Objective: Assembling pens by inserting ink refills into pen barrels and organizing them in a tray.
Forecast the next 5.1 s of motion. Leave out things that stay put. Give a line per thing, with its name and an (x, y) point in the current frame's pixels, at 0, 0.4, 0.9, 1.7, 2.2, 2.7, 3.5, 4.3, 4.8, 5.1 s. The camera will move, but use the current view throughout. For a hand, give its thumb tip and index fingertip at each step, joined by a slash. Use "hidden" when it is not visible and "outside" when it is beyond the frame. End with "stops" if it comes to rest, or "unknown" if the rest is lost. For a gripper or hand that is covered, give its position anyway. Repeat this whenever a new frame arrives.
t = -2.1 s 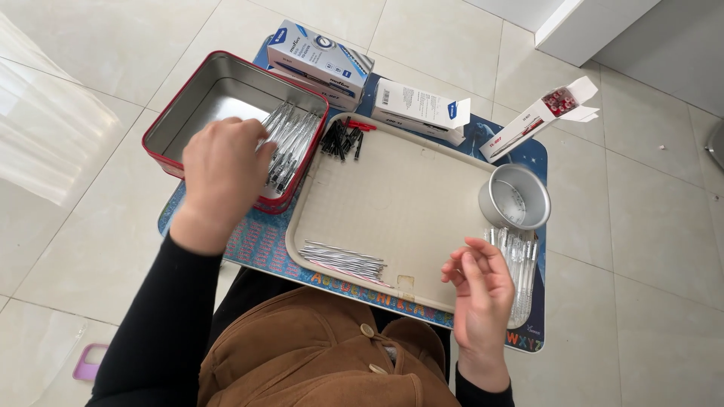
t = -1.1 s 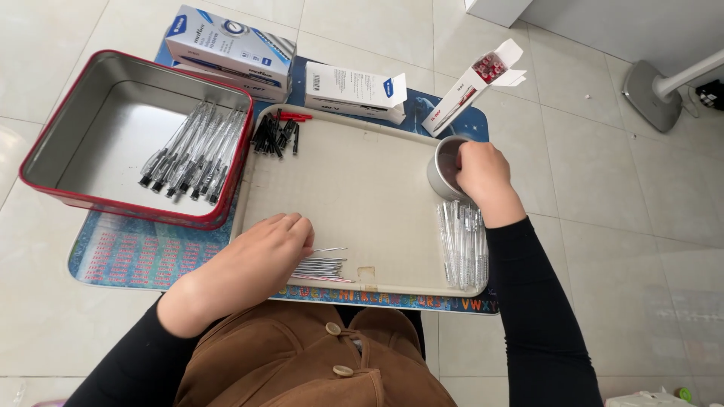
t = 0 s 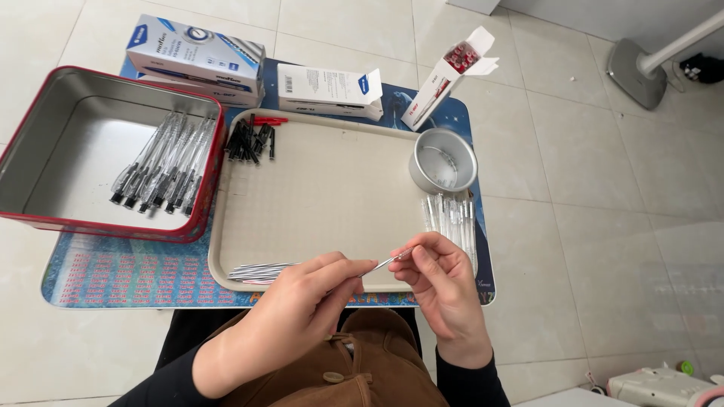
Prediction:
thin ink refill: (371, 269) (360, 276) (352, 286) (340, 287) (337, 287) (348, 256) hidden hidden hidden hidden
clear pen barrel: hidden hidden hidden hidden (451, 228) (387, 262) (378, 248) (380, 228) (377, 232) (375, 233)
black pen clicker: hidden hidden hidden hidden hidden hidden hidden (352, 193) (345, 222) (345, 221)
small metal spring: (402, 256) (382, 265) (367, 278) (362, 280) (359, 280) hidden hidden hidden hidden hidden
left hand: (354, 282)/(374, 265) (340, 292)/(360, 274) (338, 301)/(359, 281) (329, 295)/(346, 283) (325, 293)/(343, 282) (307, 257)/(343, 250) (280, 153)/(327, 123) (327, 192)/(330, 193) (318, 214)/(320, 221) (331, 216)/(321, 219)
right hand: (415, 251)/(407, 249) (396, 261)/(387, 262) (371, 276)/(366, 276) (436, 213)/(450, 221) (443, 216)/(442, 220) (388, 262)/(379, 260) (376, 264)/(365, 241) (384, 236)/(375, 231) (382, 238)/(372, 237) (379, 242)/(371, 236)

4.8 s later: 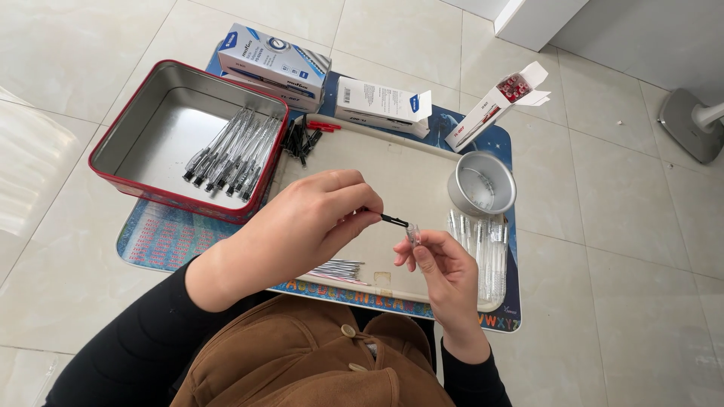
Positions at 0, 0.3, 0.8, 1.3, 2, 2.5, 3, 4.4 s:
clear pen barrel: (414, 239) (412, 240) (408, 241) (406, 240) (403, 243) (380, 224) (223, 146) hidden
black pen clicker: (393, 220) (393, 219) (390, 225) (397, 223) (400, 237) (356, 212) hidden hidden
left hand: (369, 210)/(370, 217) (381, 213)/(371, 215) (364, 218)/(365, 224) (401, 235)/(397, 201) (399, 247)/(404, 238) (340, 211)/(345, 210) (204, 183)/(203, 179) (354, 250)/(360, 252)
right hand: (418, 245)/(409, 243) (415, 248)/(407, 241) (410, 250)/(401, 243) (409, 251)/(402, 244) (407, 255)/(401, 250) (413, 255)/(408, 221) (526, 248)/(522, 244) (454, 240)/(446, 237)

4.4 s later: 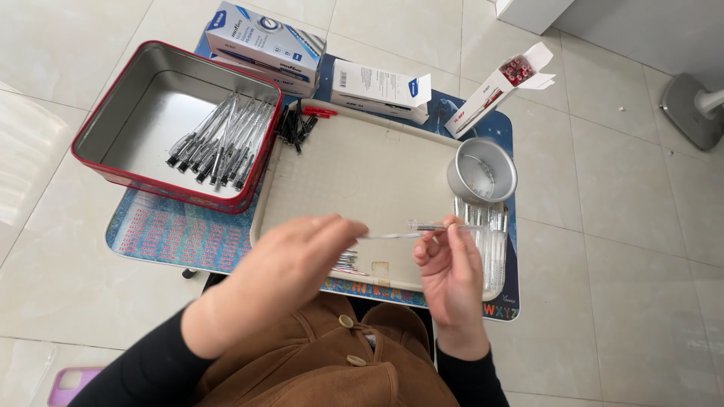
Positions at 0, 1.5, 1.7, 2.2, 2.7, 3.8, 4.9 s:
clear pen barrel: (443, 227) (424, 239) (415, 239) (415, 235) (415, 235) (413, 241) hidden
black pen clicker: hidden hidden hidden (371, 223) (377, 224) (386, 237) hidden
left hand: (352, 242)/(357, 243) (308, 145)/(311, 138) (309, 141)/(314, 132) (351, 211)/(364, 209) (353, 219)/(367, 216) (374, 235)/(381, 227) (226, 142)/(211, 169)
right hand: (454, 230)/(446, 228) (429, 240)/(430, 233) (416, 240)/(416, 232) (422, 238)/(413, 228) (422, 238)/(412, 228) (410, 240)/(401, 231) (471, 236)/(465, 234)

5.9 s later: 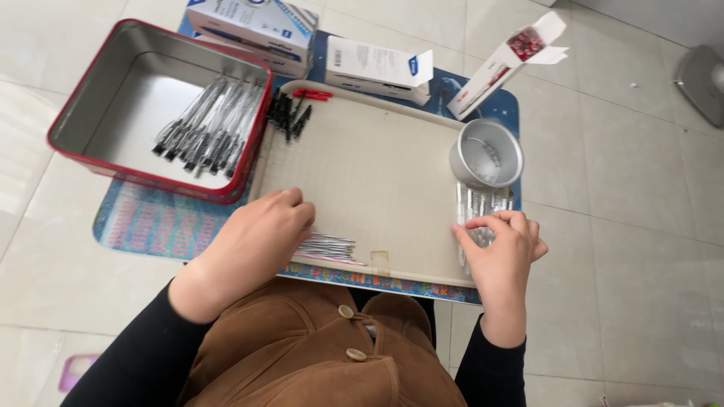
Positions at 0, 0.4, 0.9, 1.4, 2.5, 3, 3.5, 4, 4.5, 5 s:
thin ink refill: hidden hidden (337, 219) (372, 204) (389, 225) (357, 201) (354, 201) (369, 204) hidden hidden
clear pen barrel: (462, 222) (451, 220) (450, 222) (450, 222) (450, 222) (413, 213) (417, 209) (412, 215) (430, 204) (420, 210)
small metal spring: hidden hidden hidden (492, 145) (415, 209) (384, 193) (380, 196) hidden hidden hidden
left hand: (299, 233)/(301, 227) (299, 228)/(294, 230) (317, 218)/(304, 229) (337, 228)/(366, 208) (355, 245)/(380, 236) (317, 218)/(344, 207) (315, 214)/(337, 202) (306, 216)/(339, 202) (317, 140)/(310, 132) (315, 147)/(308, 142)
right hand: (457, 229)/(467, 232) (470, 208)/(476, 208) (489, 152)/(487, 149) (498, 141)/(493, 140) (448, 207)/(461, 191) (412, 218)/(409, 203) (418, 215)/(411, 201) (411, 218)/(404, 205) (425, 215)/(421, 202) (412, 214)/(410, 201)

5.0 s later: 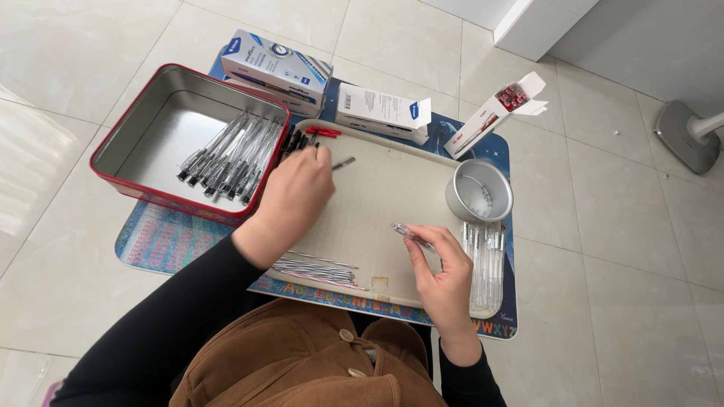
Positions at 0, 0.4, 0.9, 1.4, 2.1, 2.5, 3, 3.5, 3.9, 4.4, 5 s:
clear pen barrel: (415, 236) (408, 235) (411, 238) (399, 249) (390, 259) (223, 135) hidden hidden hidden hidden hidden
black pen clicker: (342, 164) (369, 219) (374, 222) (383, 239) (369, 254) hidden hidden hidden hidden hidden hidden
thin ink refill: hidden hidden hidden hidden hidden (318, 257) (318, 257) (321, 255) (322, 253) (337, 236) (377, 240)
clear pen barrel: hidden hidden hidden hidden hidden hidden hidden hidden hidden (475, 255) (425, 266)
clear pen barrel: hidden hidden hidden hidden hidden hidden hidden (466, 252) (443, 249) stops
clear pen barrel: hidden hidden hidden hidden hidden hidden hidden hidden (470, 261) (454, 257) (451, 250)
left hand: (321, 177)/(315, 173) (348, 211)/(354, 219) (350, 213)/(357, 214) (368, 234)/(376, 218) (355, 253)/(347, 257) (203, 163)/(193, 176) (276, 214)/(281, 217) (304, 254)/(300, 251) (306, 255)/(301, 251) (315, 241)/(307, 240) (338, 228)/(361, 231)
right hand: (408, 240)/(406, 229) (403, 240)/(400, 228) (404, 242)/(400, 229) (394, 253)/(390, 234) (379, 271)/(388, 246) (455, 249)/(470, 225) (519, 241)/(519, 233) (465, 265)/(468, 264) (480, 263)/(481, 261) (467, 262)/(471, 264) (424, 274)/(425, 266)

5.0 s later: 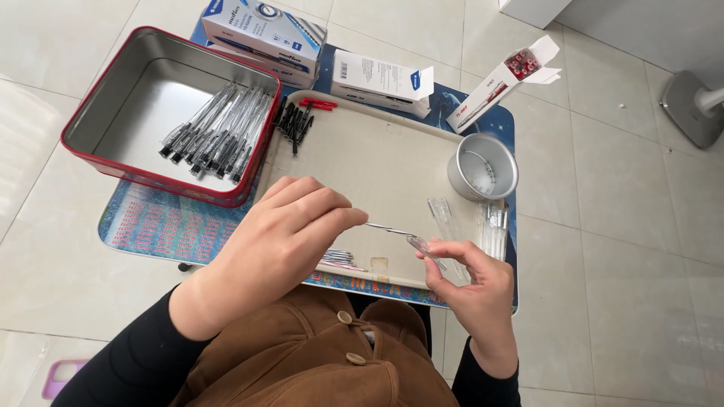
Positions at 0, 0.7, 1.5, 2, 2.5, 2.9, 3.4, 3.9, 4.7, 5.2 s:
clear pen barrel: (428, 251) (393, 239) (412, 224) (403, 229) (391, 231) (397, 226) (398, 229) (384, 234) hidden hidden
black pen clicker: hidden hidden (331, 141) (384, 213) (377, 223) (386, 213) (391, 221) (372, 224) hidden hidden
left hand: (336, 214)/(361, 217) (391, 247)/(416, 201) (311, 148)/(314, 150) (363, 204)/(368, 211) (366, 213)/(366, 220) (373, 210)/(377, 203) (378, 211)/(382, 214) (363, 206)/(369, 204) (205, 150)/(200, 159) (307, 252)/(305, 242)
right hand: (427, 259)/(428, 251) (395, 248)/(395, 236) (413, 237)/(414, 225) (406, 241)/(407, 231) (397, 244)/(396, 233) (402, 242)/(406, 229) (401, 240)/(398, 221) (389, 248)/(398, 220) (490, 236)/(490, 224) (483, 227)/(485, 216)

